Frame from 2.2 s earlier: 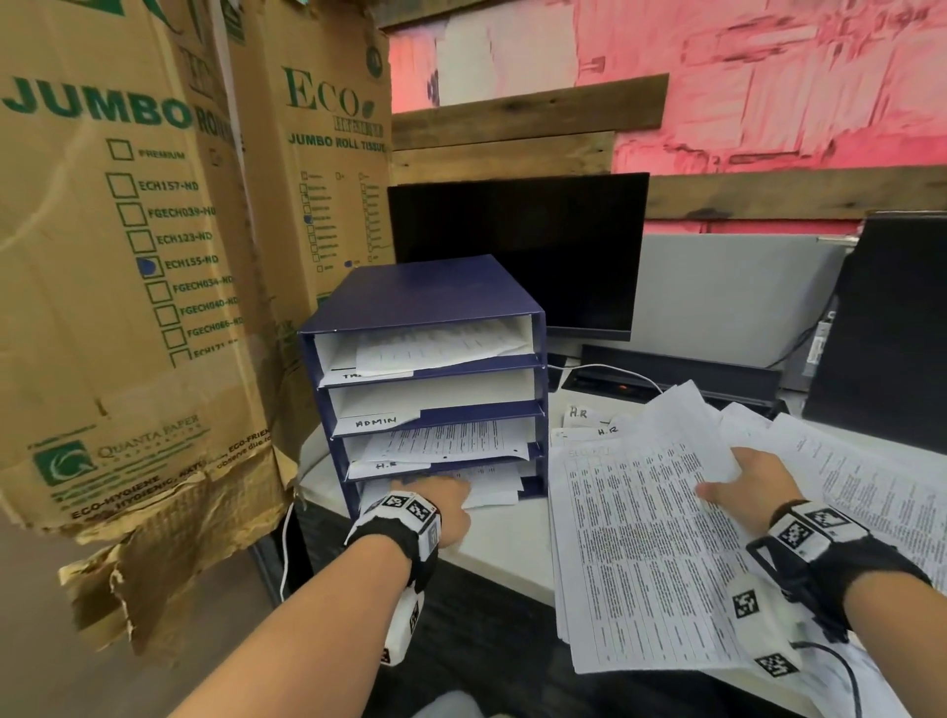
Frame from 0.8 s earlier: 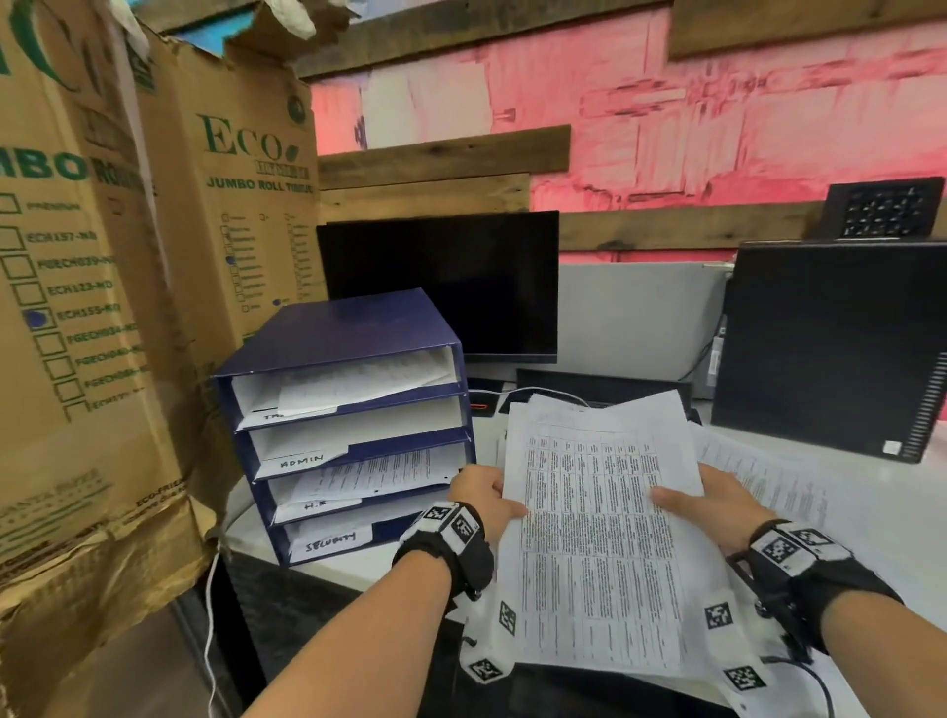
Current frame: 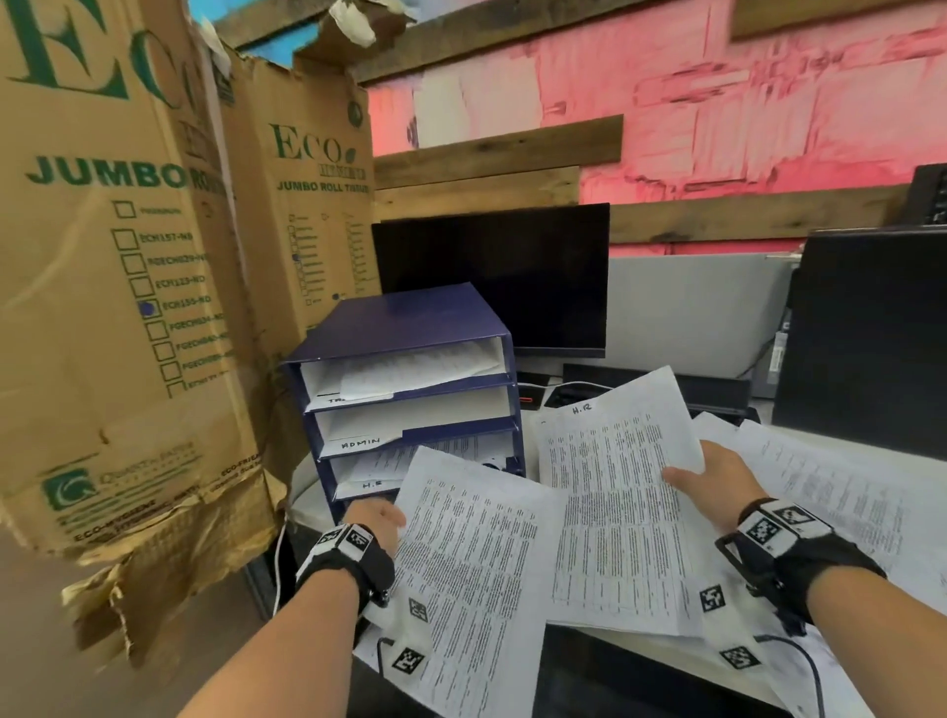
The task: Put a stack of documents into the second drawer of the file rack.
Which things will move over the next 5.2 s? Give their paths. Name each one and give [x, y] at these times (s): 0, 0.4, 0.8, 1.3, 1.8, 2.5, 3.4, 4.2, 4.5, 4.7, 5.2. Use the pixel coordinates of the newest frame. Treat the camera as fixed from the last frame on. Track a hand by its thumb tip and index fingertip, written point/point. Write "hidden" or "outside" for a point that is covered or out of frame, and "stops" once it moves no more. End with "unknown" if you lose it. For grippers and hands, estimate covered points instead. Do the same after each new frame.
printed sheet with table: [471, 577] [444, 575] [449, 544] [460, 527] [445, 527] [439, 551] [441, 632] [456, 624] [420, 561] [414, 548] [427, 523]
left hand: [374, 523]/[399, 529] [365, 552]/[358, 522] [387, 520]/[381, 512] [416, 514]/[388, 508] [480, 608]/[475, 504] [434, 579]/[466, 531] [394, 561]/[462, 504] [417, 553]/[450, 505] [414, 534]/[430, 513] [424, 553]/[432, 520] [423, 527]/[430, 516]

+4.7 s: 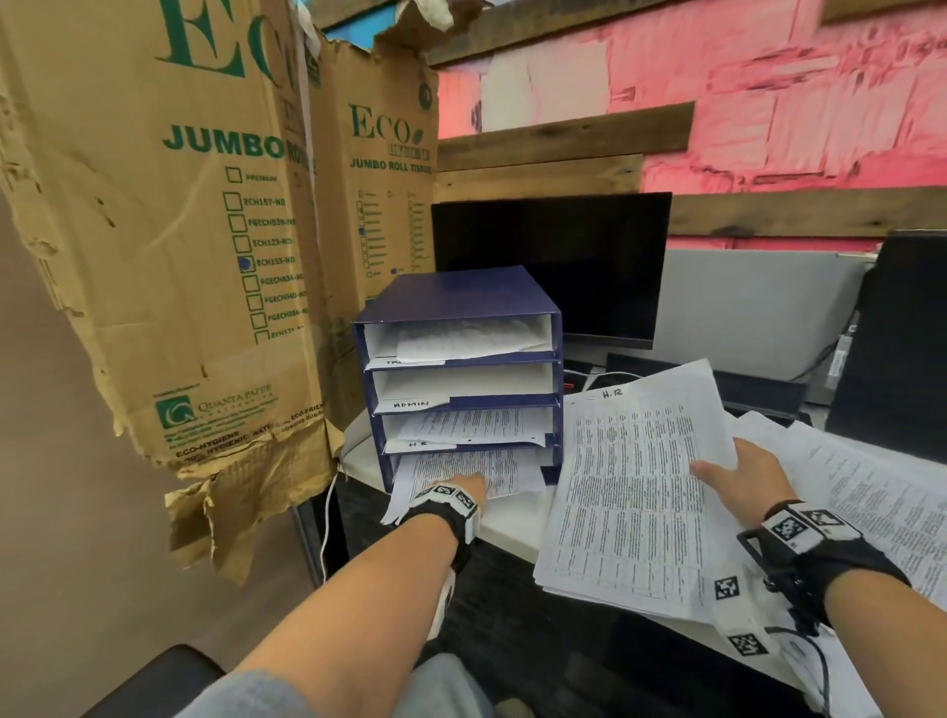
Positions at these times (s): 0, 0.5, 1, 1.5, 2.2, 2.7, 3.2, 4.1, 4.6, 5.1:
printed sheet with table: [471, 475] [482, 459] [457, 442] stops
document marked H.R in black: [633, 491] [635, 487] [646, 484] [652, 483] [570, 498] [528, 509] [467, 538] [470, 483] [490, 456] [493, 460]
document marked HR in red: hidden hidden hidden hidden [693, 504] [670, 504] [638, 510] [647, 522] [645, 516] [638, 517]
left hand: [462, 510]/[470, 483] [462, 488]/[469, 480] [525, 442]/[510, 469] [594, 471]/[576, 448] [500, 455]/[512, 455] [454, 462]/[458, 463] [385, 480]/[399, 459] [401, 455]/[397, 444] [426, 447]/[434, 432] [463, 460]/[448, 436]
right hand: [695, 462]/[702, 452] [698, 463]/[704, 453] [712, 456]/[716, 443] [718, 451]/[722, 449] [707, 454]/[705, 456] [701, 456]/[703, 458] [693, 466]/[699, 466] [711, 473]/[711, 469] [716, 465]/[717, 464] [704, 467]/[708, 463]

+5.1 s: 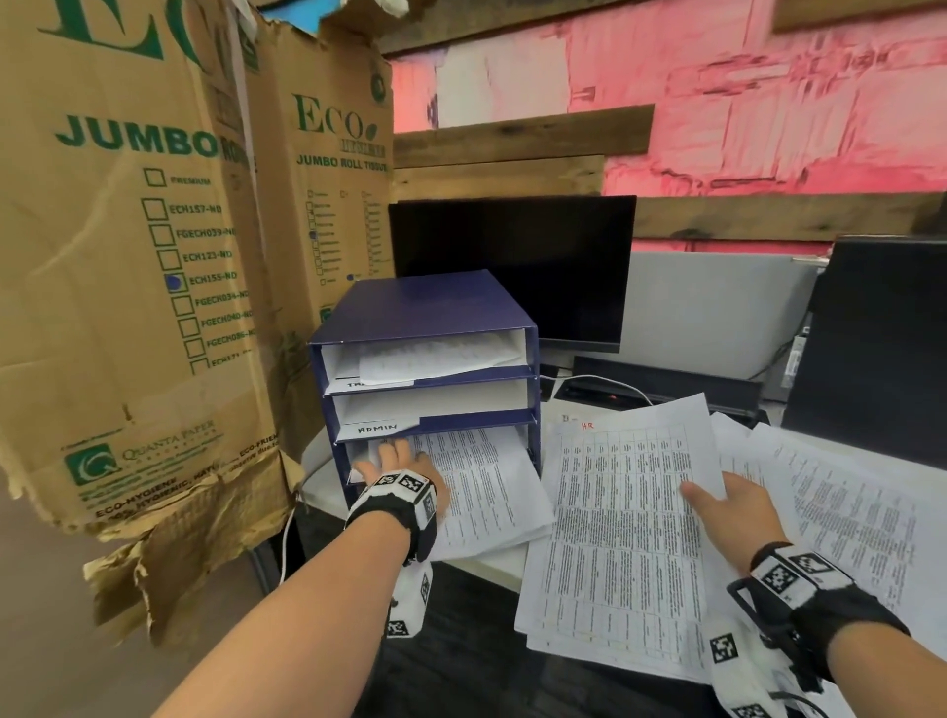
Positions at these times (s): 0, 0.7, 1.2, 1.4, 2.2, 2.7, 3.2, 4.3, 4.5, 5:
document marked H.R in black: [471, 486] [434, 450] [437, 449] [433, 451] [427, 447] [427, 447] hidden hidden hidden hidden
document marked HR in red: [621, 536] [625, 529] [642, 526] [639, 529] [609, 550] [490, 564] [445, 539] [442, 453] stops
left hand: [438, 485]/[419, 458] [434, 477]/[442, 466] [449, 491]/[445, 452] [454, 499]/[450, 450] [528, 458]/[516, 476] [403, 476]/[408, 488] [381, 507]/[383, 489] [410, 483]/[396, 453] [403, 475]/[408, 472] [509, 496]/[509, 505]
right hand: [686, 481]/[688, 475] [692, 477]/[692, 473] [709, 474]/[706, 470] [709, 472]/[706, 470] [669, 482]/[662, 477] [585, 522]/[578, 513] [514, 488]/[496, 478] [496, 490]/[486, 446] [490, 490]/[482, 442] [637, 497]/[616, 494]

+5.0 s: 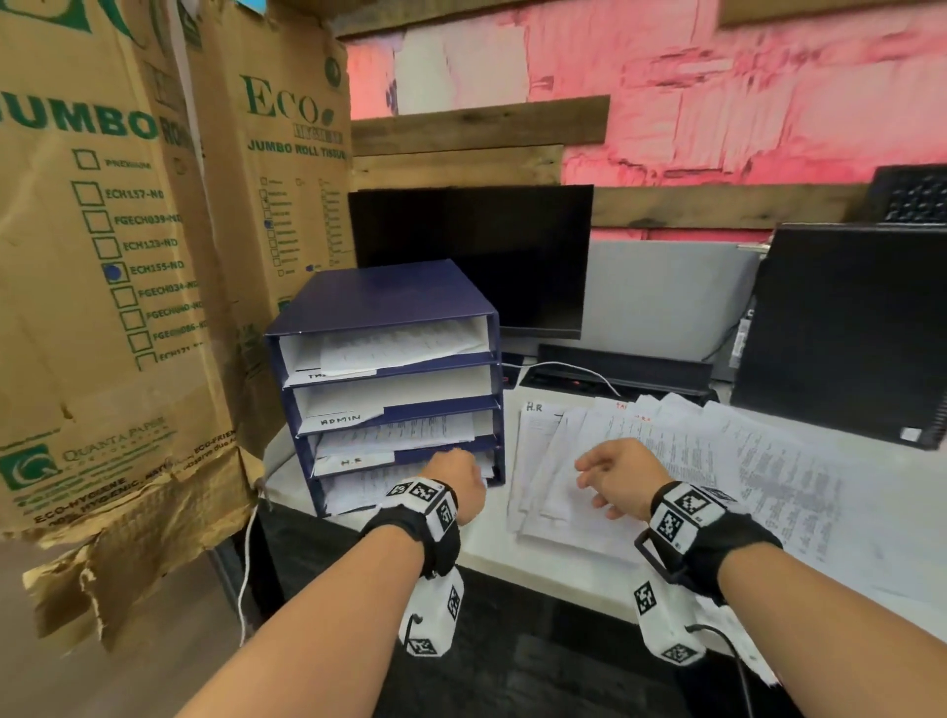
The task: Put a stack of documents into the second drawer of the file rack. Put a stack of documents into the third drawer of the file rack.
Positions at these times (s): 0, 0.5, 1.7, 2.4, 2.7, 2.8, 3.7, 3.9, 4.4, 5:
printed sheet with red label: [644, 466] [648, 476] [687, 466] [621, 479] [608, 474] [597, 479] [413, 554] [394, 561] [425, 523] [431, 458]
printed sheet with black handwritten heading: hidden hidden hidden [702, 418] [694, 422] [689, 430] [552, 559] [530, 562] [539, 584] [447, 541]
left hand: [475, 480]/[475, 489] [594, 484]/[560, 492] [583, 446]/[584, 463] [544, 438]/[536, 420] [531, 444]/[531, 431] [514, 433]/[515, 443] [334, 502]/[328, 500] [314, 495]/[315, 490] [331, 468]/[337, 461] [372, 448]/[330, 443]
right hand: [596, 474]/[577, 473] [709, 500]/[732, 515] [770, 508]/[762, 484] [754, 460]/[754, 454] [727, 450]/[725, 445] [709, 454]/[705, 449] [560, 517]/[548, 515] [547, 520]/[536, 519] [534, 523]/[524, 522] [501, 462]/[498, 468]

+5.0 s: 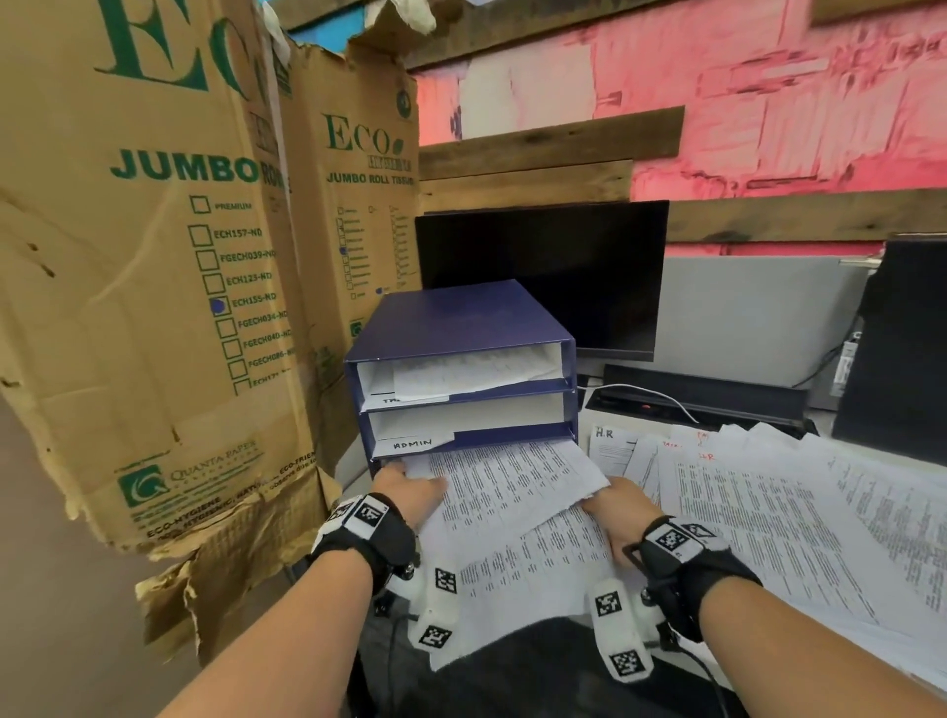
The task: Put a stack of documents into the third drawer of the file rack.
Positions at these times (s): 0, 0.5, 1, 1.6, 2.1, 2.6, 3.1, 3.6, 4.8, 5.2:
printed sheet with red label: [503, 489] [497, 473] [479, 470] [485, 459] stops
printed sheet with black handwritten heading: [518, 577] [510, 528] [479, 487] [485, 465] hidden hidden hidden hidden hidden hidden
thick stack of printed papers: [777, 521] [777, 521] [777, 521] [777, 521] [777, 521] [728, 543] [717, 525] [736, 423] [862, 532] [819, 463]
left hand: [441, 475]/[399, 467] [425, 474]/[420, 467] [453, 508]/[417, 475] [436, 468]/[416, 473] [480, 491]/[484, 501] [669, 524]/[645, 544] [653, 489]/[656, 485] [661, 438]/[653, 407] [729, 501]/[715, 488] [704, 460]/[703, 449]
right hand: [575, 496]/[571, 502] [561, 475]/[551, 513] [534, 465]/[538, 460] [540, 475]/[535, 454] [607, 499]/[596, 506] [779, 572]/[781, 548] [810, 542]/[842, 527] [833, 435]/[850, 405] outside outside

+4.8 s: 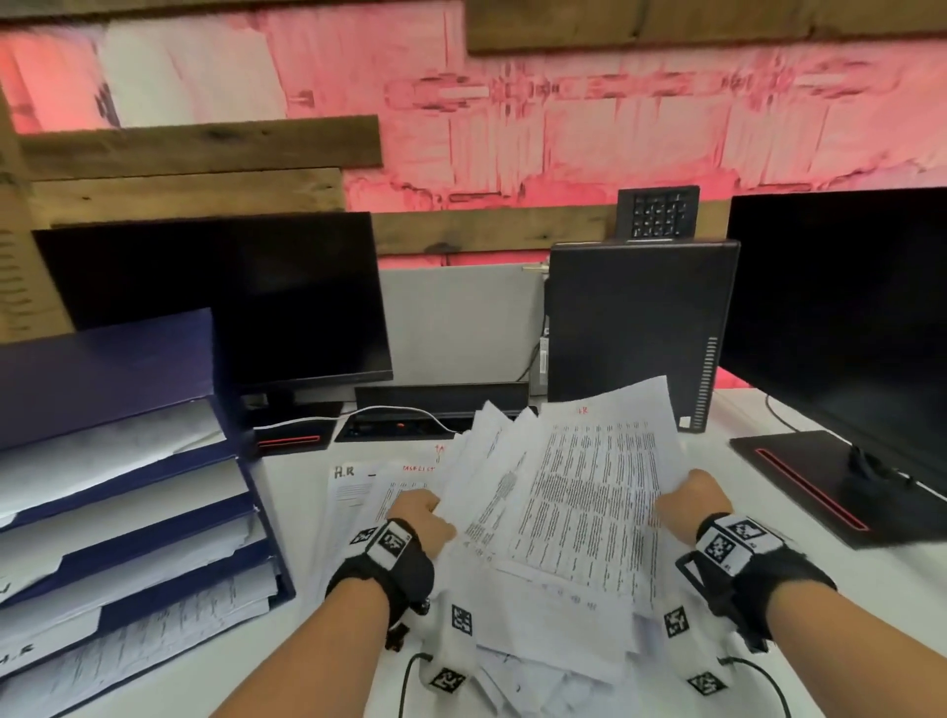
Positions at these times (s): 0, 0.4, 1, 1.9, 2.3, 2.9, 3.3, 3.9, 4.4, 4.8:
thick stack of printed papers: [570, 503] [528, 456] [505, 460] [528, 477] [524, 479] [517, 481] [490, 466] [475, 478] [479, 493] [507, 501]
loose printed sheet: hidden hidden hidden hidden hidden [668, 400] [632, 391] [614, 485] [624, 503] [485, 323]
left hand: [449, 524]/[441, 510] [409, 495]/[407, 482] [418, 452]/[390, 420] [423, 426]/[425, 438] unknown
right hand: [666, 501]/[674, 498] [611, 469]/[603, 458] [582, 447]/[580, 419] [596, 462]/[583, 439] unknown

